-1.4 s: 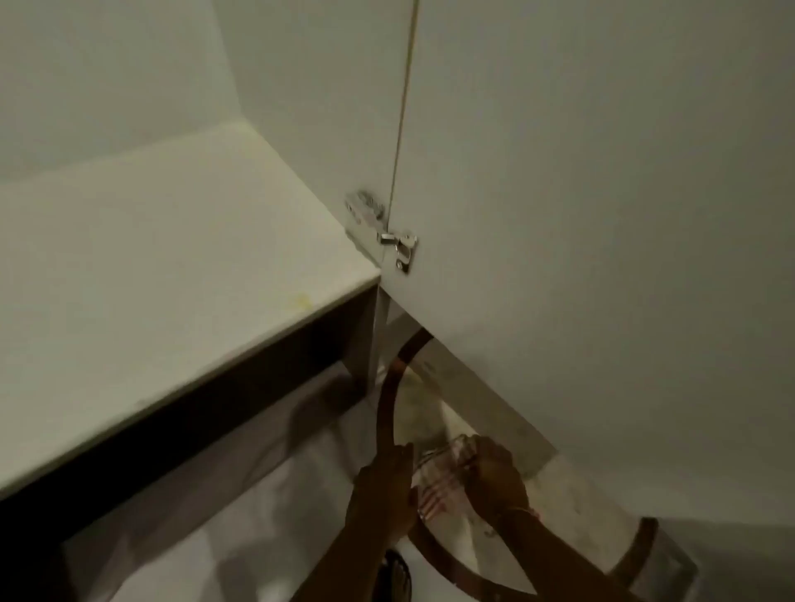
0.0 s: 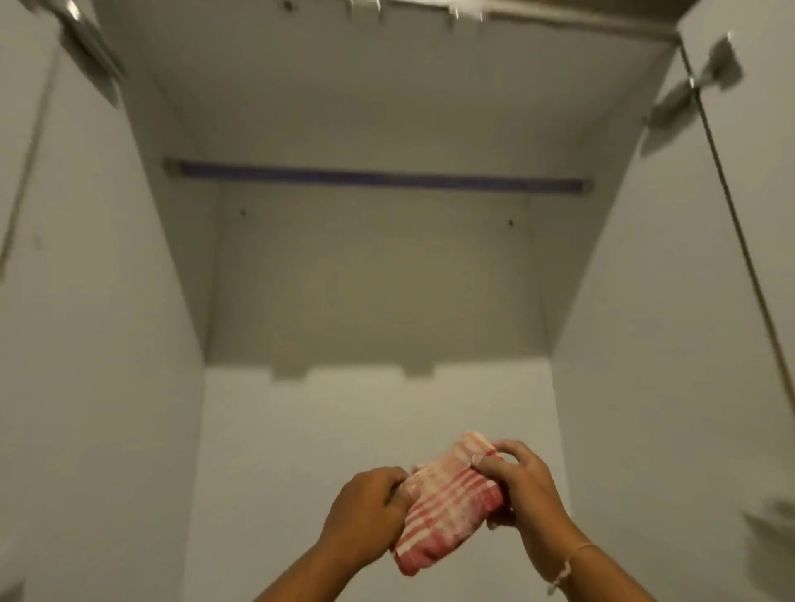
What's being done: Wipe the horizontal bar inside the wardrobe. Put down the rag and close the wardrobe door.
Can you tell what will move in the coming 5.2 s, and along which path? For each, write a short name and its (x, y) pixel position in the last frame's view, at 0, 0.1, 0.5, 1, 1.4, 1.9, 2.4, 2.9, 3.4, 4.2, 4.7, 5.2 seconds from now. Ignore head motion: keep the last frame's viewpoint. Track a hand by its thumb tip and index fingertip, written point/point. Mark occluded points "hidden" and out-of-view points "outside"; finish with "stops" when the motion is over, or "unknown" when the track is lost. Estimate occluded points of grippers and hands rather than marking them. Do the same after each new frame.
red and white checked rag: (447, 503) (428, 418) (407, 206) (344, 199) (359, 185) (484, 192) (492, 193) (409, 187) (515, 195) (358, 173) (417, 200) (524, 440)
left hand: (416, 487)/(408, 508) (406, 408)/(397, 423) (307, 172)/(306, 162) (269, 143)/(267, 148) (272, 144)/(261, 114) (269, 143)/(248, 98) (269, 138)/(246, 91) (269, 140)/(245, 92) (267, 141)/(242, 94) (271, 143)/(247, 101) (383, 191)/(395, 168) (479, 425)/(476, 432)
right hand: (473, 469)/(475, 461) (454, 383)/(451, 383) (427, 163)/(422, 171) (330, 146)/(335, 160) (326, 164)/(336, 180) (467, 161)/(470, 179) (482, 199)/(494, 186) (394, 170)/(398, 180) (503, 201)/(517, 197) (371, 196)/(361, 173) (426, 184)/(419, 160) (562, 411)/(566, 423)

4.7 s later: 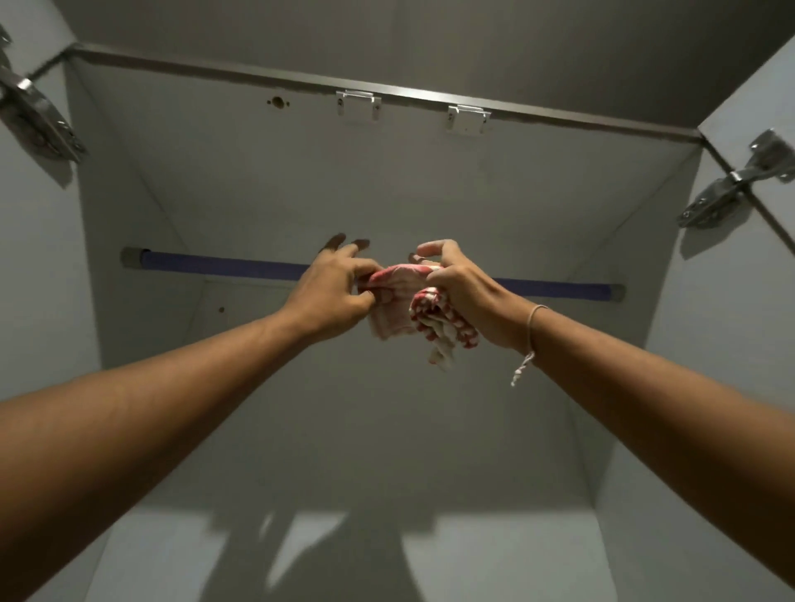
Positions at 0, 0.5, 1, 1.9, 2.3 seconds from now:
red and white checked rag: (416, 305) outside hidden hidden hidden
left hand: (373, 294)/(389, 268) outside unknown
right hand: (425, 285)/(418, 259) outside unknown

